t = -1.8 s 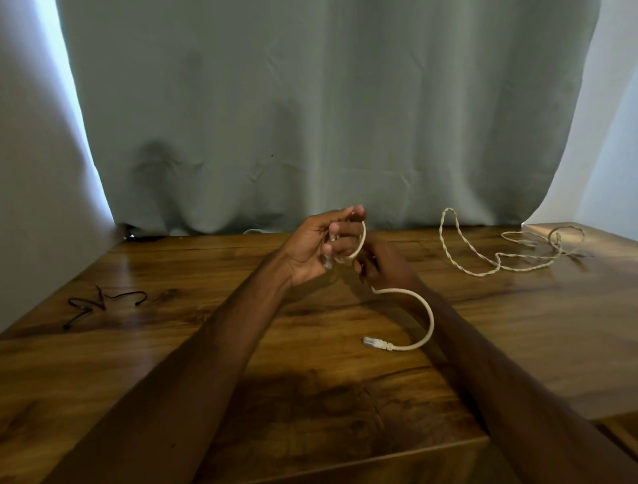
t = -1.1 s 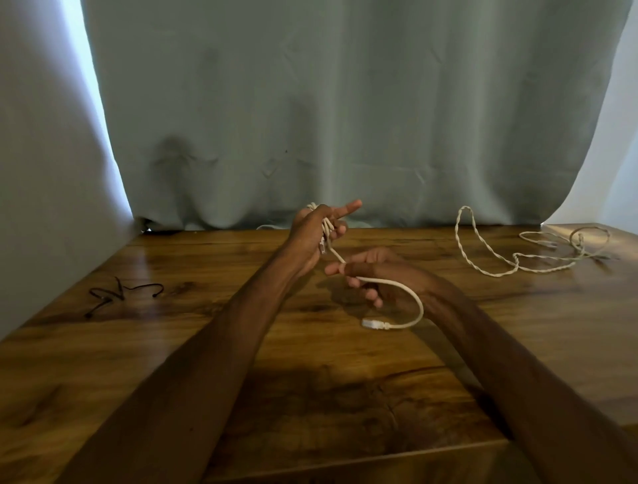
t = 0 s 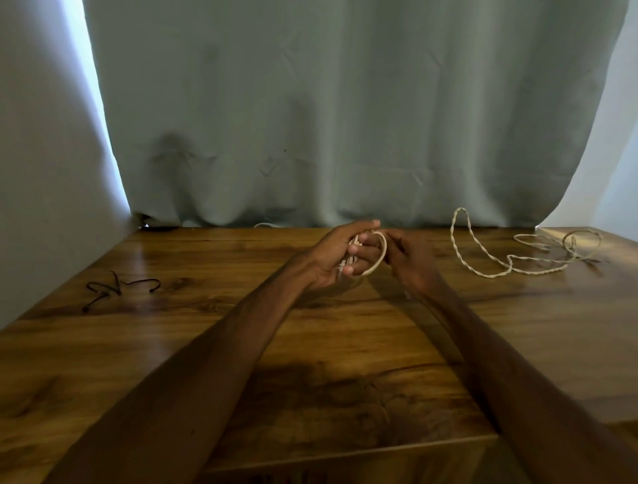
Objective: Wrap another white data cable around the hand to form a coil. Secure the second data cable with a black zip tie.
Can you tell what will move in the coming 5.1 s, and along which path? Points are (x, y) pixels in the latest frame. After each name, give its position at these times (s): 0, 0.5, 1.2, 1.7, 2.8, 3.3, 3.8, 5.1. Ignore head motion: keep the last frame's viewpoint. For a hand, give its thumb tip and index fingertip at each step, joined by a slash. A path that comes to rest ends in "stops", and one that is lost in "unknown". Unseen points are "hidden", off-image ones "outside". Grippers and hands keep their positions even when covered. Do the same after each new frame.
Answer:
white data cable: (363, 253) (335, 249) (342, 253) (340, 262) (348, 261) (306, 259) (211, 229) (183, 234)
black zip tie: (144, 280) (144, 280) (144, 280) (144, 280) (144, 280) (144, 280) (144, 280) (236, 253)
left hand: (377, 226)/(363, 242) (337, 221)/(340, 234) (361, 220)/(363, 248) (359, 212)/(367, 272) (345, 229)/(351, 251) (296, 230)/(302, 257) (192, 206)/(197, 228) (163, 211)/(165, 232)
right hand: (381, 234)/(366, 239) (332, 273)/(334, 283) (350, 257)/(351, 244) (344, 267)/(341, 238) (352, 246)/(344, 242) (311, 237)/(298, 236) (240, 218)/(225, 239) (227, 240)/(225, 248)

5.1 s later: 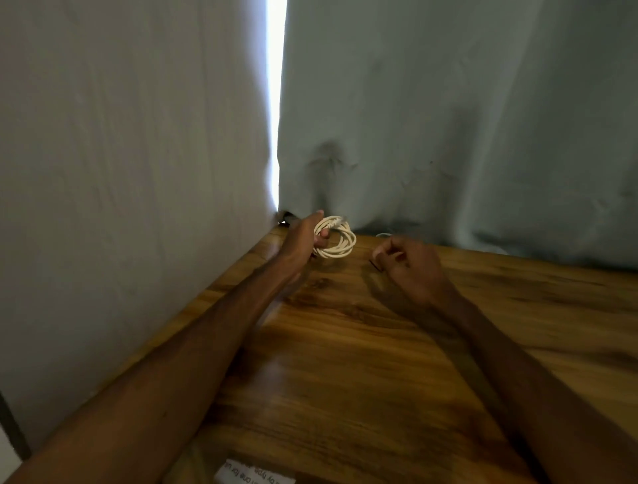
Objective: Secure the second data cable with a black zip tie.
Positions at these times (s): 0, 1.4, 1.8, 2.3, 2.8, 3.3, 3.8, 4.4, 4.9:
white data cable: (335, 237) (368, 249) (419, 260) (438, 259) (447, 257) (441, 251) (447, 255) (423, 264) (436, 271)
black zip tie: (373, 262) (369, 254) (417, 263) (427, 266) (429, 256) (431, 246) (432, 236) (416, 235) (427, 247)
left hand: (320, 213)/(323, 234) (355, 225)/(357, 239) (396, 237)/(398, 252) (422, 235)/(430, 246) (434, 238)/(440, 245) (423, 232)/(430, 237) (434, 237)/(437, 240) (412, 234)/(417, 242) (431, 244)/(436, 251)
right hand: (379, 250)/(375, 258) (389, 263)/(375, 257) (435, 265)/(425, 275) (438, 270)/(432, 269) (440, 262)/(443, 253) (431, 270)/(428, 271) (435, 270)/(434, 266) (429, 259)/(428, 254) (446, 250)/(446, 244)

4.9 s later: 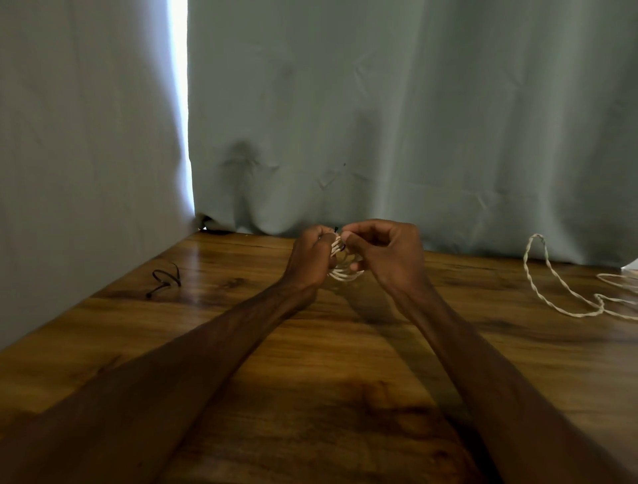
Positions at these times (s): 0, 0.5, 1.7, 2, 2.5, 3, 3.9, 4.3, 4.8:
white data cable: (342, 259) (352, 267) (351, 268) (349, 266) (356, 268) stops
black zip tie: (339, 240) (356, 252) (349, 240) (349, 241) (356, 243) (358, 245) stops
left hand: (336, 233)/(342, 241) (346, 236)/(352, 246) (344, 235)/(347, 237) (343, 234)/(345, 236) (348, 234)/(353, 238) (350, 236)/(353, 238) stops
right hand: (345, 236)/(347, 232) (351, 235)/(352, 234) (355, 241)/(360, 237) (355, 244)/(355, 235) (360, 241)/(360, 234) (364, 247)/(370, 235) (365, 246)/(366, 240) stops

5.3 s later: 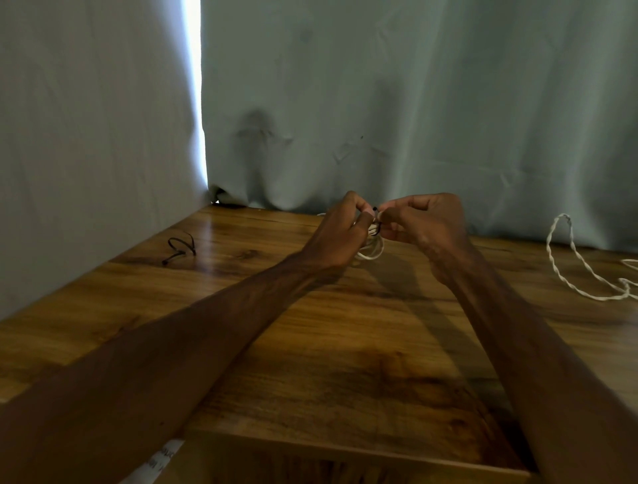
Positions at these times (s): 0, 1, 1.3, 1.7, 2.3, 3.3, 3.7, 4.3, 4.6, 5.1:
white data cable: (372, 240) (370, 243) (369, 242) (366, 244) (366, 245) (358, 247) (356, 250) (365, 257) (370, 258) (371, 256)
black zip tie: (378, 220) (378, 222) (379, 225) (377, 229) (373, 233) (369, 229) (372, 230) (377, 225) stops
left hand: (371, 209)/(371, 213) (373, 213)/(372, 218) (372, 215)/(370, 218) (369, 218)/(367, 220) (368, 223)/(368, 221) (369, 236)/(362, 228) (372, 234)/(362, 229) (381, 240)/(371, 233) (386, 240)/(377, 238) (376, 241)/(372, 244)
right hand: (386, 213)/(384, 212) (384, 217)/(384, 216) (384, 226)/(383, 220) (385, 225)/(384, 222) (382, 229)/(384, 228) (383, 228)/(379, 228) (378, 230)/(377, 228) (385, 216)/(380, 220) (395, 216)/(388, 224) (390, 212)/(387, 216)

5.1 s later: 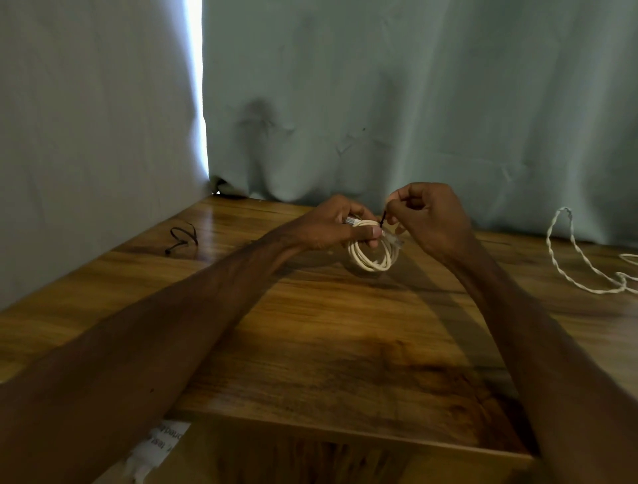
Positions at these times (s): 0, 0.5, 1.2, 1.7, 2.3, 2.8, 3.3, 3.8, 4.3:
white data cable: (373, 247) (374, 241) (364, 234) (366, 237) stops
left hand: (378, 231)/(374, 235) (379, 225)/(377, 229) (377, 224)/(374, 217) (381, 227)/(379, 218) stops
right hand: (393, 203)/(389, 207) (398, 197)/(391, 203) (398, 204)/(389, 205) (399, 214)/(392, 212) stops

